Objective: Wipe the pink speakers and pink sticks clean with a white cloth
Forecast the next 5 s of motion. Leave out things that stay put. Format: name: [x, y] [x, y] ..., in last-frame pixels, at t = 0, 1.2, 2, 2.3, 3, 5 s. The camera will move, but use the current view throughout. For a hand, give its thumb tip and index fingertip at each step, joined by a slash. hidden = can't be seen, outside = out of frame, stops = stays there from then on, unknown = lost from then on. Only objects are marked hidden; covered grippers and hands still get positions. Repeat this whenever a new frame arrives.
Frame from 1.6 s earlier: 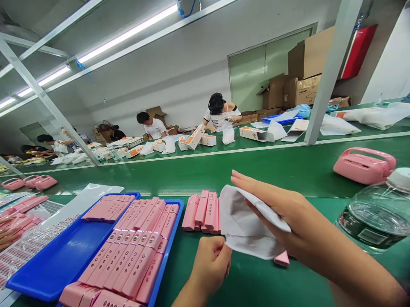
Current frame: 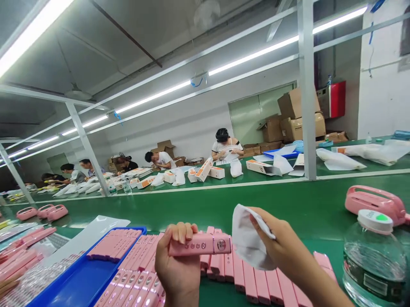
white cloth: [250, 237] [253, 216] [251, 221] [245, 213] [218, 211] hidden
pink stick microphone: [200, 245] hidden [206, 226] [217, 225] [210, 244] hidden
right hand: [250, 216]/[237, 212] [259, 216]/[250, 198] [251, 204]/[250, 205] [245, 212]/[241, 201] [218, 236]/[213, 211] unknown

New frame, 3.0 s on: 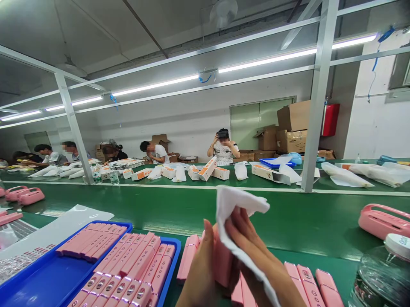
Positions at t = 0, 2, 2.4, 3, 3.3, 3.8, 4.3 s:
white cloth: [237, 217] hidden hidden [231, 227] [204, 243] [219, 237] [232, 232]
pink stick microphone: hidden [160, 246] [191, 233] [226, 269] [207, 208] [230, 248] [215, 230]
left hand: [219, 220]/[243, 225] [160, 250]/[157, 249] [193, 226]/[191, 217] [204, 217]/[238, 215] [181, 206]/[216, 208] [221, 218]/[237, 230] [205, 212]/[220, 214]

